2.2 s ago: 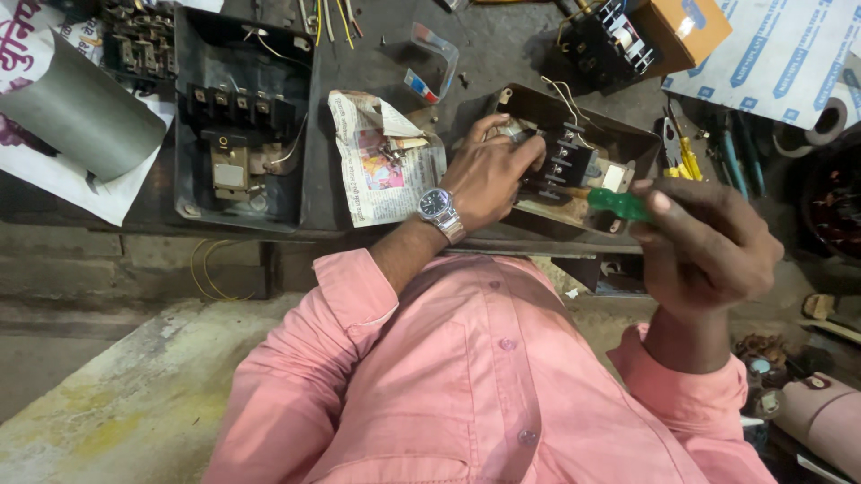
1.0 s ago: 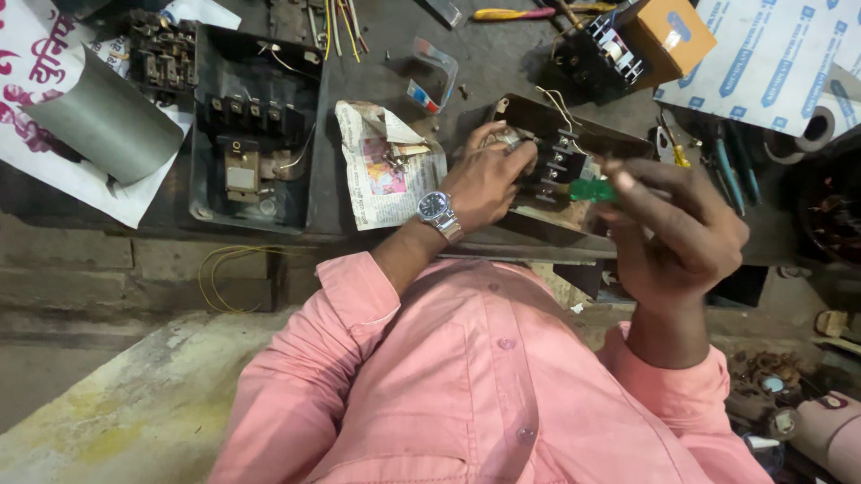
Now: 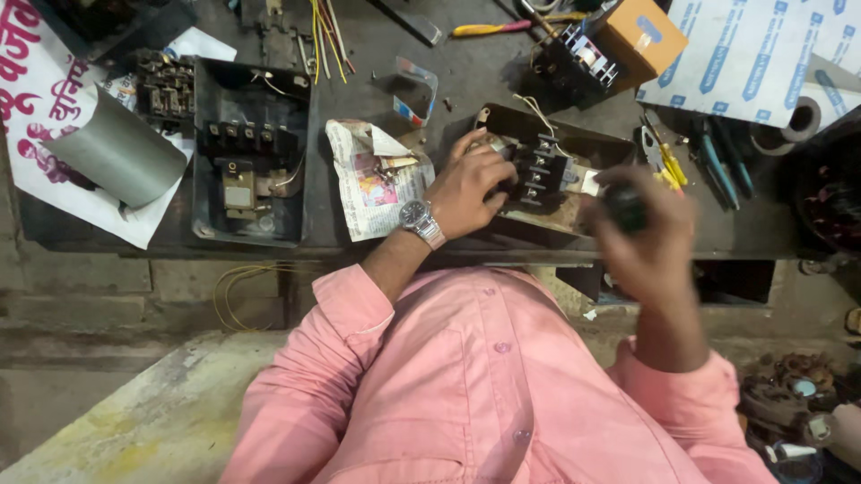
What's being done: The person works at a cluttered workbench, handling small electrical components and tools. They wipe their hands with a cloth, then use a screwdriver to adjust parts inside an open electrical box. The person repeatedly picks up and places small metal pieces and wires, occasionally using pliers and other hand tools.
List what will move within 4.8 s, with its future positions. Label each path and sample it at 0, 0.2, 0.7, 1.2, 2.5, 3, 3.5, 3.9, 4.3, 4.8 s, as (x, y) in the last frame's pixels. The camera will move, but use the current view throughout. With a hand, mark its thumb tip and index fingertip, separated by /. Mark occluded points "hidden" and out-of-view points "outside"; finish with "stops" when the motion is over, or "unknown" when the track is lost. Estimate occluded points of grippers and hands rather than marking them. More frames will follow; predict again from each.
green-handled screwdriver: (608, 204) (570, 209) (543, 193) (548, 196) (544, 192) (546, 197) (540, 193) (547, 197) (741, 183) (718, 163)
rusty open metal starter box with terminal block: (552, 175) (553, 171) (564, 156) (566, 158) (547, 162) (552, 163) (543, 157) (545, 157) (587, 169) (620, 166)
left hand: (502, 196)/(509, 184) (505, 197)/(510, 183) (510, 186)/(510, 175) (510, 186)/(510, 175) (428, 174)/(441, 157) (368, 175)/(369, 156) (384, 181)/(389, 163) (429, 185)/(427, 161) (494, 194)/(488, 185) (536, 224)/(534, 209)
right hand: (590, 199)/(602, 182) (547, 203)/(549, 192) (539, 194)/(555, 178) (537, 191)/(552, 177) (537, 189)/(551, 178) (537, 194)/(546, 180) (527, 192)/(541, 182) (534, 194)/(548, 183) (703, 166)/(717, 164) (704, 169)/(717, 151)

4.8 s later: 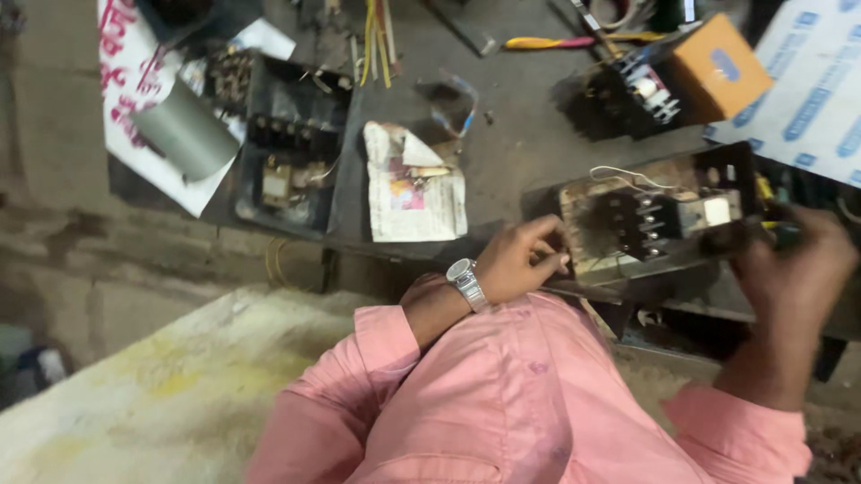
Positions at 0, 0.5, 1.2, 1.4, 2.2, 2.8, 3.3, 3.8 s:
green-handled screwdriver: (776, 227) (551, 213) (537, 115) (508, 51) stops
rusty open metal starter box with terminal block: (657, 215) (690, 204) stops
black contactor with grey base: (635, 97) (635, 97) (635, 97) (635, 97) (653, 73) (541, 142) (532, 189) (544, 180)
left hand: (561, 254)/(561, 239) (424, 180)/(418, 162) (442, 177)/(440, 165) (435, 180)/(437, 165) (431, 178)/(429, 154) (442, 182)/(441, 167) (426, 174)/(430, 158) (429, 178)/(427, 165)
right hand: (762, 229)/(782, 212) (642, 266)/(653, 241) (547, 211)/(546, 184) (559, 209)/(558, 182) (647, 103)/(689, 60) (549, 151)/(560, 120) (540, 194)/(538, 159) (465, 202)/(459, 184)

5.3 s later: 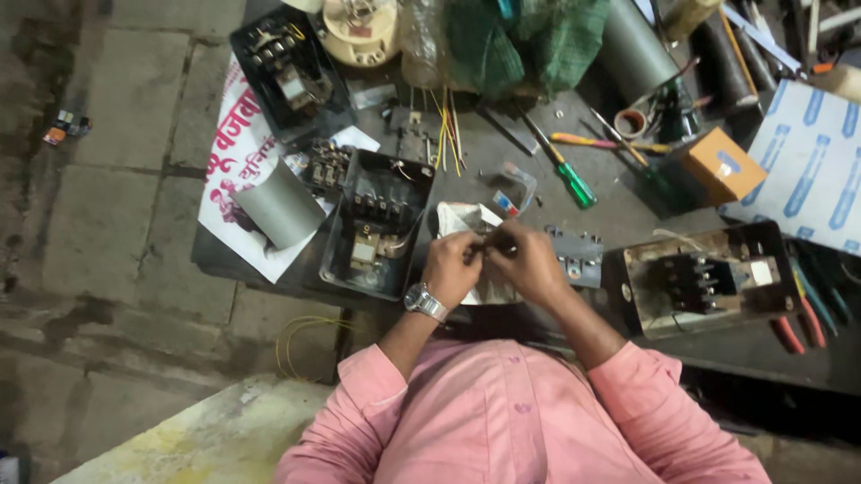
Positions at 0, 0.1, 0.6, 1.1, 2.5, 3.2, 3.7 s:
small metal screw: hidden hidden hidden hidden (511, 266) (511, 276) (515, 290)
left hand: (480, 252)/(481, 242) (480, 253)/(480, 243) (459, 250)/(456, 240) (457, 245)/(456, 241) (508, 273)/(507, 266) (504, 278)/(507, 272) (513, 289)/(508, 276)
right hand: (490, 251)/(492, 239) (490, 253)/(491, 241) (497, 250)/(497, 239) (505, 262)/(503, 250) (516, 272)/(512, 264) (516, 286)/(515, 277) (524, 298)/(525, 283)

